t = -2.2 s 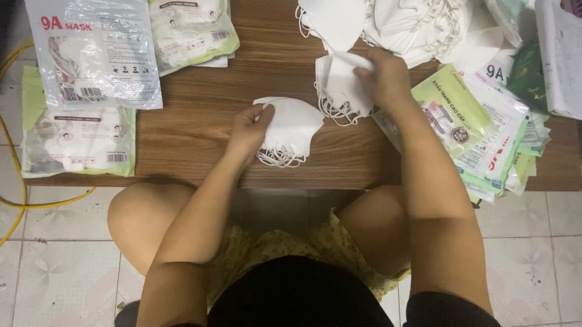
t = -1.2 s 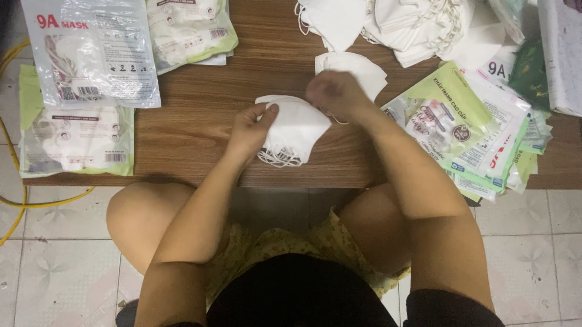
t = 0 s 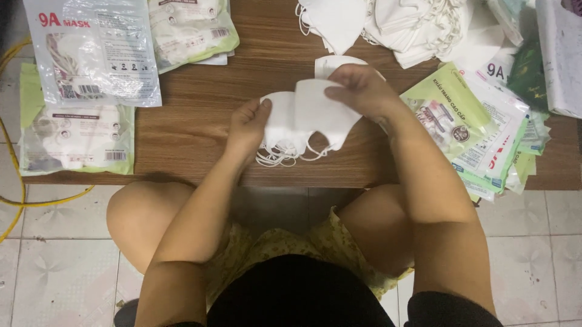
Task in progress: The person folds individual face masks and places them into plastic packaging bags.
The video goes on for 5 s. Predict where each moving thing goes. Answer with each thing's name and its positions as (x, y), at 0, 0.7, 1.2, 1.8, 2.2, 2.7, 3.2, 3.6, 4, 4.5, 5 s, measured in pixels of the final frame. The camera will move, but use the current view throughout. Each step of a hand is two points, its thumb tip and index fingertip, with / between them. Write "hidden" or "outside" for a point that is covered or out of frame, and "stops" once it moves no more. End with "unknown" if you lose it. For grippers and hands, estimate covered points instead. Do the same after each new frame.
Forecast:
white folded mask: (326, 111) (295, 119) (294, 124) (292, 125) (292, 126) (290, 123) hidden hidden hidden hidden hidden
white folded mask: hidden (347, 78) (347, 78) (347, 78) (344, 80) (331, 85) (293, 123) (292, 123) (290, 125) (290, 126) (282, 125)
white folded mask: hidden hidden hidden hidden hidden hidden (344, 78) (344, 78) (344, 78) (342, 80) (317, 98)
right hand: (329, 93)/(327, 85) (324, 83)/(324, 82) (349, 89)/(361, 62) (355, 80)/(357, 59) (362, 74)/(362, 63) (342, 80)/(342, 75) (292, 115)/(297, 109) (344, 78)/(351, 54) (345, 93)/(346, 55) (344, 91)/(346, 53) (324, 84)/(325, 79)

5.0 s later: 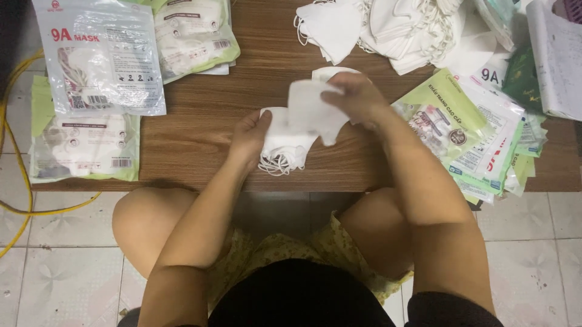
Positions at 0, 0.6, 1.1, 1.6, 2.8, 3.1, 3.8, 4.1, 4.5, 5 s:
white folded mask: (317, 109) (292, 133) (293, 135) (295, 137) hidden hidden hidden hidden hidden hidden
white folded mask: hidden (344, 91) (344, 91) (344, 92) (297, 139) (297, 140) (295, 137) (292, 130) hidden hidden
white folded mask: hidden hidden hidden hidden (341, 92) (341, 92) (341, 92) (338, 98) (299, 127) (294, 131)
left hand: (266, 113)/(273, 113) (268, 115)/(273, 114) (273, 120)/(269, 105) (273, 128)/(285, 121) (274, 118)/(279, 120) (273, 119)/(279, 122) (269, 117)/(274, 115) (263, 112)/(268, 106) (265, 110)/(274, 110) (268, 111)/(277, 110)
right hand: (325, 95)/(326, 91) (293, 118)/(297, 115) (339, 98)/(354, 69) (348, 85)/(352, 72) (344, 96)/(354, 73) (342, 98)/(355, 73) (348, 93)/(351, 81) (340, 88)/(342, 83) (299, 114)/(302, 111) (291, 118)/(296, 116)

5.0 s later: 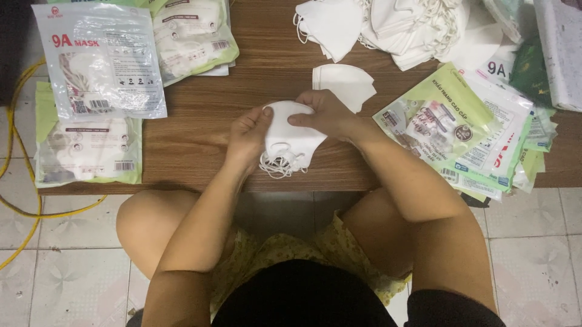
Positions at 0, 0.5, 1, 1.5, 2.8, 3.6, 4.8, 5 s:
white folded mask: (345, 85) (345, 85) (338, 91) (334, 91) (294, 129) (297, 133) hidden hidden
white folded mask: hidden hidden hidden hidden (343, 88) (337, 91) (295, 127) (292, 130)
right hand: (289, 116)/(295, 115) (341, 95)/(350, 69) (339, 100)/(348, 80) (342, 96)/(342, 83) (284, 120)/(296, 120) (336, 98)/(346, 63) (298, 110)/(301, 107) (293, 116)/(295, 114)

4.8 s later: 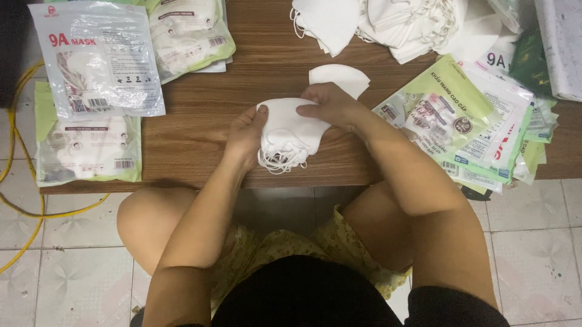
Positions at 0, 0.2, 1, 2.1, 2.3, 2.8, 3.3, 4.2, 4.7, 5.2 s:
white folded mask: (340, 82) (340, 82) (334, 86) (295, 128) (293, 130) (291, 131) (293, 132) hidden hidden hidden
white folded mask: hidden hidden hidden (337, 87) (337, 87) (337, 87) (333, 83) (293, 128) (297, 131) (293, 127)
white folded mask: hidden hidden hidden hidden hidden hidden hidden (327, 88) (332, 91) (332, 76)
left hand: (262, 108)/(270, 109) (266, 111)/(271, 109) (267, 114)/(275, 111) (265, 110)/(271, 110) (266, 111)/(271, 111) (272, 118)/(264, 95) (270, 122)/(279, 115) (266, 111)/(272, 112) stops
right hand: (298, 108)/(300, 105) (292, 114)/(294, 113) (342, 92)/(345, 58) (297, 116)/(301, 111) (296, 117)/(299, 114) (342, 89)/(347, 64) (342, 72)/(346, 68) (321, 82)/(324, 83) (339, 90)/(347, 77) (343, 72)/(340, 57)

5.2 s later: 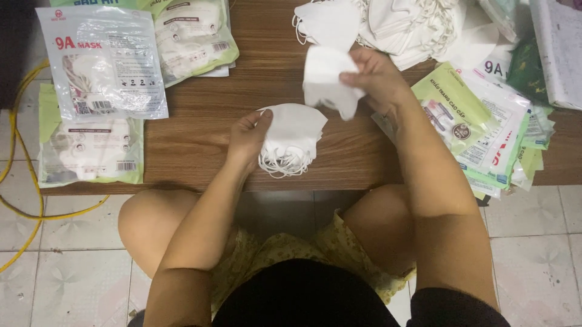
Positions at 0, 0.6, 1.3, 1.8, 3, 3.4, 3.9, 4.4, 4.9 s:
stack of white folded masks: (289, 139) (286, 133) (257, 113) (272, 125) (273, 126) (266, 123) (282, 137) stops
white folded mask: (331, 80) (286, 117) (261, 103) (277, 118) (276, 120) (268, 117) hidden hidden hidden
small bunch of white folded masks: hidden hidden (313, 106) (338, 89) stops
white folded mask: hidden hidden hidden (350, 82) (350, 82) (340, 86) (291, 135) (286, 128) (287, 130)
left hand: (267, 114)/(273, 118) (255, 105)/(258, 105) (236, 103)/(227, 86) (256, 117)/(263, 107) (260, 121)/(268, 109) (261, 109)/(264, 107) (272, 115)/(274, 118) (267, 116)/(266, 115) (266, 115)/(268, 116)
right hand: (343, 77)/(339, 62) (300, 102)/(305, 96) (293, 138)/(288, 119) (362, 83)/(351, 67) (356, 86)/(363, 59) (347, 74)/(347, 71) (283, 121)/(287, 114) (356, 89)/(367, 61) (357, 89)/(363, 66)

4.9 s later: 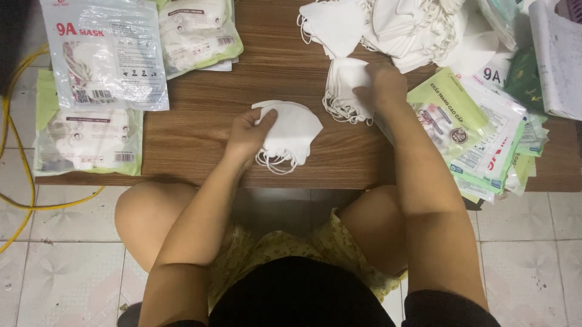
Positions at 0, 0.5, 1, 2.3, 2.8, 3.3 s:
stack of white folded masks: (286, 134) (287, 134) (281, 129) (272, 119) (280, 112) (277, 121)
white folded mask: (354, 85) (354, 85) (350, 86) (275, 112) hidden hidden
left hand: (272, 115)/(273, 116) (270, 113)/(274, 116) (265, 111)/(271, 112) (252, 101)/(254, 101) (242, 89)/(253, 93) (240, 96)/(259, 101)
right hand: (361, 93)/(368, 71) (361, 89)/(362, 81) (349, 79)/(355, 74) (295, 146)/(283, 106) (288, 132)/(286, 111) (284, 134)/(287, 116)

